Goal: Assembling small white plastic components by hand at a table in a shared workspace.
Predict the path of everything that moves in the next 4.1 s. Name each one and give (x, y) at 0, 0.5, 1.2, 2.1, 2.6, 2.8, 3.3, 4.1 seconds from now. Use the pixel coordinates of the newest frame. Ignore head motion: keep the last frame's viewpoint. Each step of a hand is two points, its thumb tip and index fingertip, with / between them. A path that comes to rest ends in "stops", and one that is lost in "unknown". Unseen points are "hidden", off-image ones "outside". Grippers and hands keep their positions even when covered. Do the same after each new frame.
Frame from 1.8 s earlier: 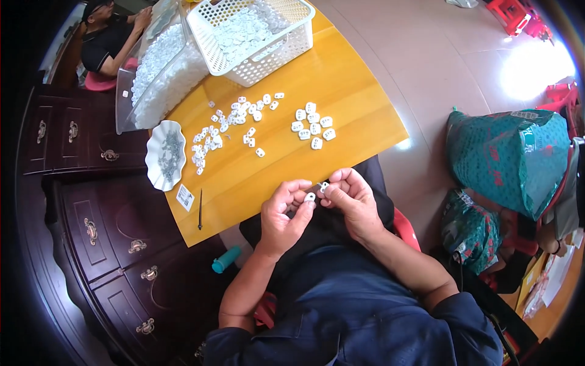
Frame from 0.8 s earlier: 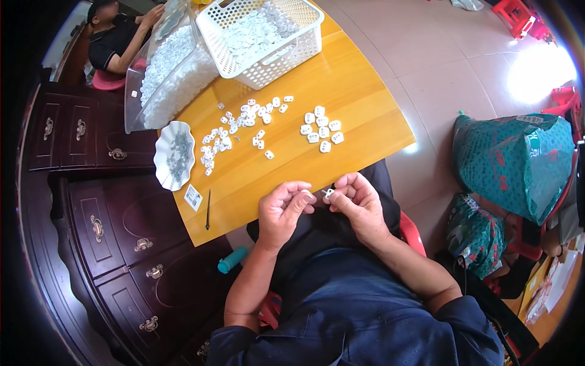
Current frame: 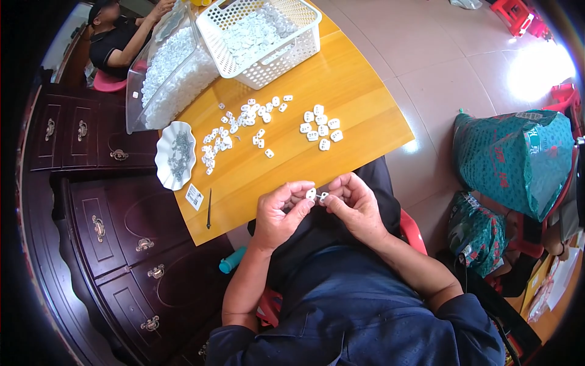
small white plastic piece with two holes: (324, 197) (322, 199) (318, 208) (321, 203) (318, 202) stops
left hand: (310, 200)/(309, 185) (316, 204)/(318, 190) (315, 204)/(320, 193) (317, 205)/(319, 190) (313, 197)/(318, 189) (312, 196)/(316, 185) (312, 196)/(318, 190) (307, 191)/(310, 179)
right hand: (327, 197)/(329, 189) (326, 199)/(326, 191) (323, 199)/(317, 200) (325, 198)/(320, 199) (324, 198)/(320, 192) stops

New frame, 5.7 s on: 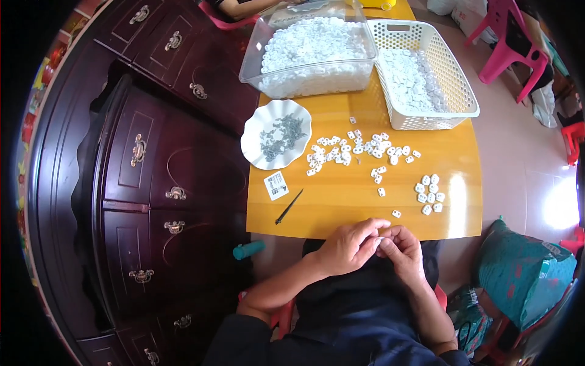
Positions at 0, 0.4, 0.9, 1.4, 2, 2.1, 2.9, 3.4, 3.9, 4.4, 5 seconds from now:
small white plastic piece with two holes: hidden (399, 239) (409, 233) (411, 236) (406, 238) (405, 237) (398, 242) (413, 233) stops
thin black pointed tool: (289, 207) (297, 198) (346, 215) (397, 245) (396, 243) (396, 243) (388, 243) (361, 208) (347, 210) stops
left hand: (378, 237)/(385, 222) (292, 202)/(287, 196) (335, 220)/(336, 215) (384, 246)/(392, 241) (383, 242)/(389, 237) (383, 241)/(389, 236) (377, 239)/(382, 241) (351, 212)/(354, 206) (385, 237)/(393, 225) (396, 235)/(411, 220) (390, 234)/(405, 215)
right hand: (386, 239)/(383, 236) (402, 237)/(399, 236) (409, 231)/(403, 228) (409, 232)/(402, 230) (404, 235)/(396, 231) (404, 235)/(396, 231) (397, 238)/(387, 237) (412, 227)/(404, 228) (415, 229)/(409, 227) (411, 232)/(407, 230) (413, 232)/(412, 230)

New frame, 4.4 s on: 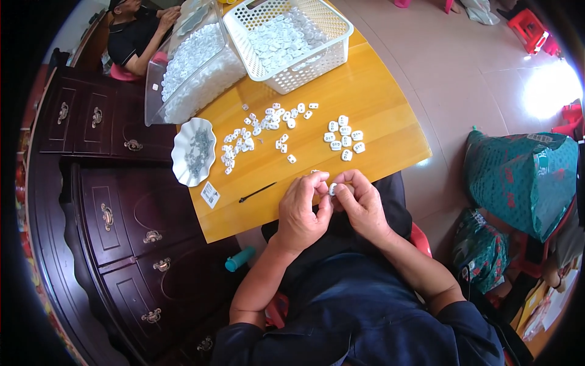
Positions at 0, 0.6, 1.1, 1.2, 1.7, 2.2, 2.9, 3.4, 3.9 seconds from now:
small white plastic piece with two holes: (314, 171) (314, 171) (314, 171) (314, 171) (314, 171) (321, 178) (330, 188) stops
small white plastic piece with two holes: (333, 189) (335, 187) (345, 173) stops
left hand: (324, 195)/(325, 174) (317, 196)/(317, 173) (315, 200)/(311, 177) (317, 200)/(313, 176) (323, 200)/(322, 177) (318, 178)/(316, 173) (324, 186)/(326, 185) stops
right hand: (338, 185)/(335, 185) (341, 184)/(340, 183) (352, 173)/(352, 168) (353, 172)/(353, 167) (329, 193)/(330, 198) (349, 174)/(344, 181) (345, 178)/(340, 185) (340, 180)/(337, 188) (338, 185)/(337, 192)

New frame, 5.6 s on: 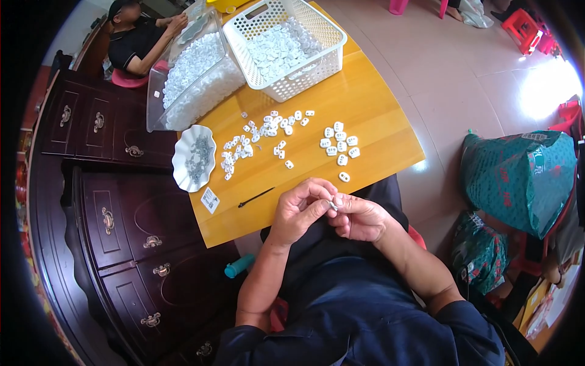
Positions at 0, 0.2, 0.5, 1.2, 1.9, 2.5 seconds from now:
small white plastic piece with two holes: (333, 206) (342, 195) (377, 163) (346, 176) (335, 186) (334, 189)
small white plastic piece with two holes: (344, 177) (344, 177) (346, 177) (321, 179) (324, 184) (328, 189)
tiny metal pin: hidden hidden hidden (343, 176) (331, 186) hidden
left hand: (327, 202)/(329, 202) (324, 186)/(328, 180) (345, 180)/(348, 170) (322, 185)/(321, 172) (325, 192)/(323, 175) (328, 197)/(329, 180)
right hand: (338, 197)/(332, 202) (351, 191)/(334, 187) (383, 161)/(375, 157) (353, 172)/(349, 173) (339, 183)/(339, 184) (337, 185)/(338, 185)

